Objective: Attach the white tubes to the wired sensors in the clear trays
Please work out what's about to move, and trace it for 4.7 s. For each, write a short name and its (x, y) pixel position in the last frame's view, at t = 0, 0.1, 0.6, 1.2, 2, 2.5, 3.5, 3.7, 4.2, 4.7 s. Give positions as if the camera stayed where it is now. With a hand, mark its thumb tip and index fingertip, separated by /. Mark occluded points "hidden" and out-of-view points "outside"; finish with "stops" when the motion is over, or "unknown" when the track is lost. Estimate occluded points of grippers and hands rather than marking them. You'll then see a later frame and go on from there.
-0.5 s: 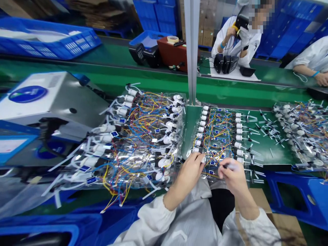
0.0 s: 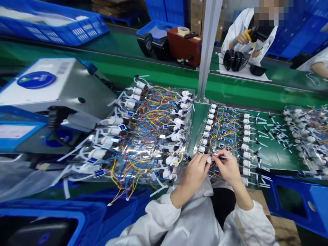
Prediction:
white tube with black connector: (221, 157) (221, 158) (219, 160) (218, 162) (215, 163) (193, 159) hidden hidden hidden hidden
white tube with black connector: hidden hidden hidden hidden hidden hidden (277, 140) (281, 146) (286, 150) (226, 153)
white and black wired sensor: (202, 149) (202, 149) (202, 149) (202, 149) (202, 149) (202, 149) hidden hidden (215, 153) (212, 151)
right hand: (213, 156)/(214, 157) (213, 158)/(214, 158) (213, 159)/(213, 160) (213, 160)/(213, 164) (215, 164)/(210, 164) (207, 163)/(206, 152) (275, 144)/(275, 142) (278, 147)/(279, 145) (283, 153)/(285, 150) (220, 152)/(220, 153)

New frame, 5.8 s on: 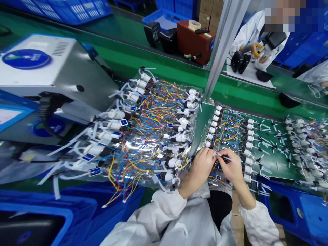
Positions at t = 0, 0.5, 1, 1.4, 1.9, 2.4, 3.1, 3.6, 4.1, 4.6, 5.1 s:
white tube with black connector: (223, 157) (224, 157) (201, 155) hidden hidden hidden hidden hidden hidden hidden hidden
white tube with black connector: hidden hidden hidden hidden (278, 152) (276, 147) (278, 154) (281, 164) (234, 143) (230, 145) (228, 146)
white and black wired sensor: (208, 144) (208, 144) (208, 144) hidden hidden hidden (212, 148) (218, 145) stops
left hand: (214, 156)/(216, 153) (214, 157)/(216, 154) (234, 190)/(239, 184) (220, 158)/(212, 145) (223, 160)/(217, 145) (231, 161)/(230, 146) (222, 154)/(214, 140) (218, 148)/(223, 143) (218, 148)/(222, 147) stops
right hand: (219, 155)/(218, 157) (221, 158)/(217, 158) (233, 157)/(235, 147) (292, 163)/(290, 163) (279, 153)/(278, 149) (275, 146)/(274, 145) unknown

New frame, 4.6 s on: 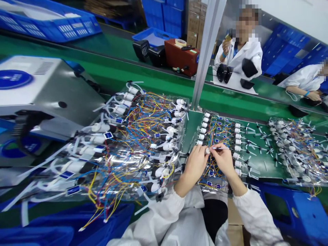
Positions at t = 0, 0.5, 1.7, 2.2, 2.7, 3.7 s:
white tube with black connector: (217, 150) (216, 151) (214, 153) (212, 153) (204, 154) (204, 151)
white and black wired sensor: (207, 151) (207, 151) (208, 154) (207, 154) (202, 156) (203, 155)
left hand: (207, 153)/(209, 150) (207, 153)/(208, 152) (208, 155)/(204, 151) (206, 155)/(203, 151) (204, 155)/(200, 153) (206, 155)/(200, 154)
right hand: (210, 148)/(212, 149) (210, 149)/(211, 151) (208, 151)/(209, 151) (205, 153)/(206, 151) (206, 155)/(203, 154) (204, 154)/(204, 153)

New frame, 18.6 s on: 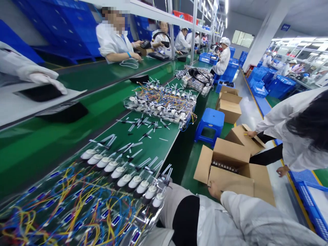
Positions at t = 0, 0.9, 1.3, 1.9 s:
white tube with black connector: hidden hidden (143, 131) (137, 122)
open cardboard box: (229, 172) (201, 191) stops
right hand: (207, 188)/(207, 186) (163, 136)/(162, 137) (148, 134)/(144, 134) (130, 125)/(138, 119)

